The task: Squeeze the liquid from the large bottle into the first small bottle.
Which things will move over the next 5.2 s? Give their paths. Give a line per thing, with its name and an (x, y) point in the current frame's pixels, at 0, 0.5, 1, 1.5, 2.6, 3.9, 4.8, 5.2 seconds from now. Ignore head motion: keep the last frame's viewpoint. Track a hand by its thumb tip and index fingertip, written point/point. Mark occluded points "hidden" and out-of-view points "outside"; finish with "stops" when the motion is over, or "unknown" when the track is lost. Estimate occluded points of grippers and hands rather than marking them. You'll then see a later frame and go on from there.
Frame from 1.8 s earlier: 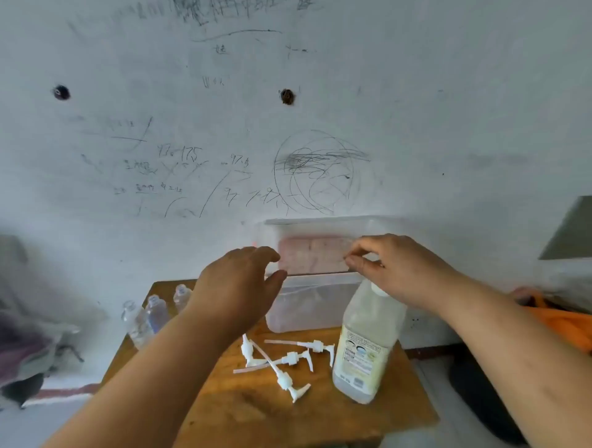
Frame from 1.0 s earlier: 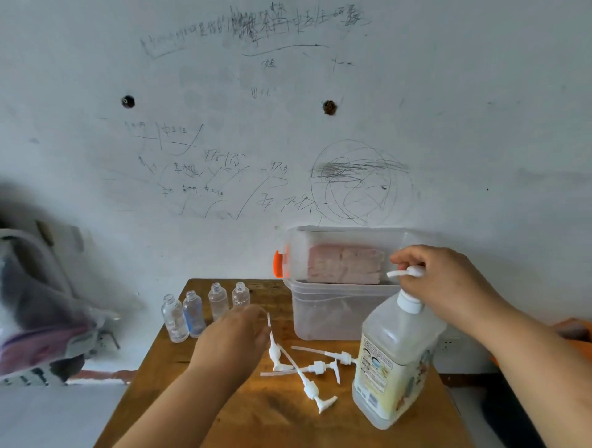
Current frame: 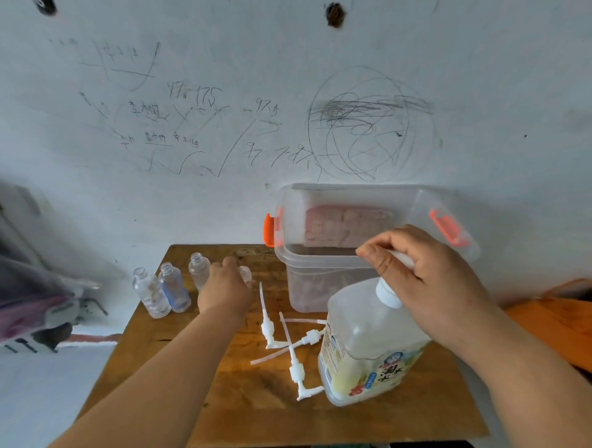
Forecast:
large pump bottle with yellow label: (372, 338) (373, 344) (381, 353) stops
small clear plastic bottle: (242, 277) (245, 358) (255, 345) (334, 281) (323, 285) (330, 294) (326, 292) (323, 299)
left hand: (250, 279)/(234, 262) (255, 338)/(245, 311) (280, 345)/(247, 304) (340, 295)/(323, 243) (335, 300)/(310, 262) (301, 292)/(306, 287) (298, 284)/(305, 282) (297, 293)/(306, 291)
right hand: (367, 250)/(356, 250) (367, 251)/(360, 253) (384, 224)/(352, 250) (380, 199)/(375, 207) (368, 198)/(365, 208) (371, 188)/(388, 186) (367, 194)/(385, 192) (377, 220)/(376, 214)

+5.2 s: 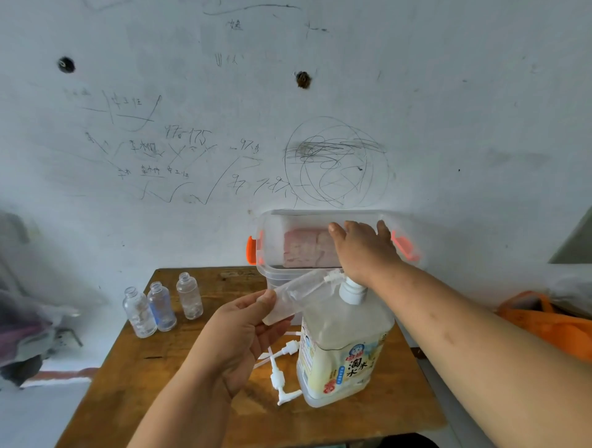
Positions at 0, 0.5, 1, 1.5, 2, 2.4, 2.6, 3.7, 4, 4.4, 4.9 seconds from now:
right hand: (341, 236)/(341, 233) (334, 218)/(348, 213) (331, 216)/(346, 216) (344, 231)/(346, 218) (332, 212)/(353, 210) (341, 232)/(338, 219) (337, 231)/(340, 226) (336, 216)/(349, 211) (344, 229)/(345, 218) (330, 214)/(352, 196) (333, 221)/(346, 206)

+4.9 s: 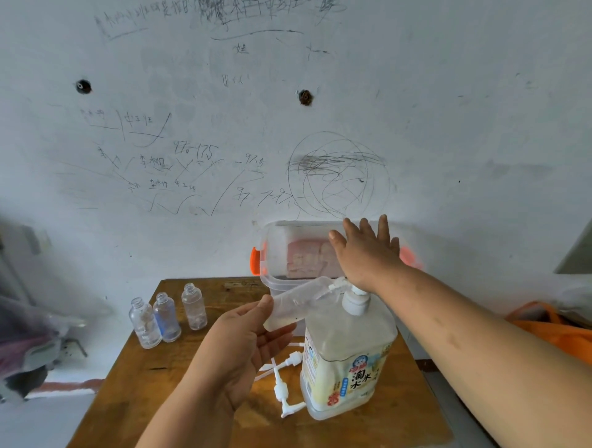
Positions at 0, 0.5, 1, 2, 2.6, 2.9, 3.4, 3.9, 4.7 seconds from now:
right hand: (335, 232)/(347, 217) (330, 225)/(349, 210) (336, 241)/(343, 227) (333, 235)/(343, 225) (340, 237)/(346, 227) (333, 233)/(344, 228) (344, 239)/(345, 227) (329, 224)/(341, 226) (330, 232)/(342, 233)

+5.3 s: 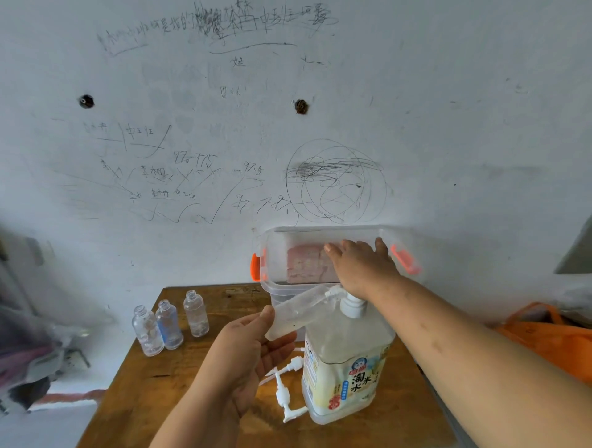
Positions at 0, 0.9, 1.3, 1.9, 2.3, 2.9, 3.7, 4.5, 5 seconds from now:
right hand: (342, 253)/(339, 237) (331, 243)/(347, 234) (327, 233)/(347, 225) (336, 253)/(338, 241) (334, 244)/(332, 231) (325, 229)/(339, 235) (328, 228)/(336, 235) (333, 245)/(337, 227) (347, 264)/(333, 238)

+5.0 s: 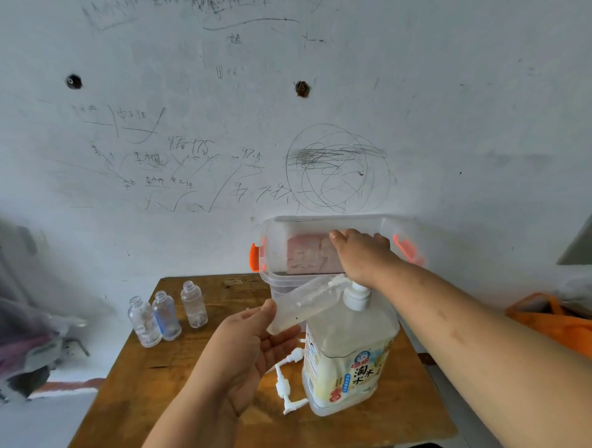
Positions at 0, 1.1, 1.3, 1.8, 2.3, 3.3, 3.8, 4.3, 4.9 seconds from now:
left hand: (277, 301)/(285, 309) (277, 304)/(285, 313) (276, 299)/(283, 306) (275, 299)/(282, 305) (274, 293)/(279, 297) (277, 300)/(286, 308) stops
right hand: (350, 253)/(336, 227) (344, 252)/(335, 230) (333, 225)/(339, 223) (348, 252)/(336, 236) (343, 241)/(334, 226) (349, 248)/(337, 231) (346, 239)/(333, 219) (351, 251)/(335, 235) (344, 244)/(331, 220)

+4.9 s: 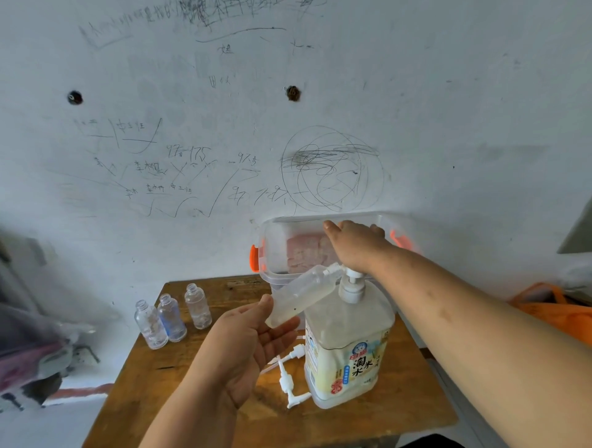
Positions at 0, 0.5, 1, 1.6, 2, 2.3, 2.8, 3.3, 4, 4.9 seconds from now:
small clear plastic bottle: (301, 295) (302, 301) (300, 295) (302, 297) (301, 296) (302, 302) (300, 296) (300, 302) (265, 310) (207, 335)
left hand: (276, 296)/(284, 303) (276, 303)/(284, 309) (274, 298)/(284, 305) (276, 302)/(283, 308) (274, 300)/(282, 306) (275, 308)/(281, 312) (276, 299)/(284, 305) (276, 312)/(287, 319) (240, 328)/(264, 329) (176, 384)/(173, 366)
right hand: (339, 240)/(326, 218) (342, 250)/(331, 230) (339, 240)/(332, 222) (335, 225)/(329, 219) (345, 247)/(332, 227) (342, 252)/(329, 228) (345, 242)/(333, 220) (349, 197)/(348, 220) (268, 321)/(273, 319) (193, 335)/(214, 308)

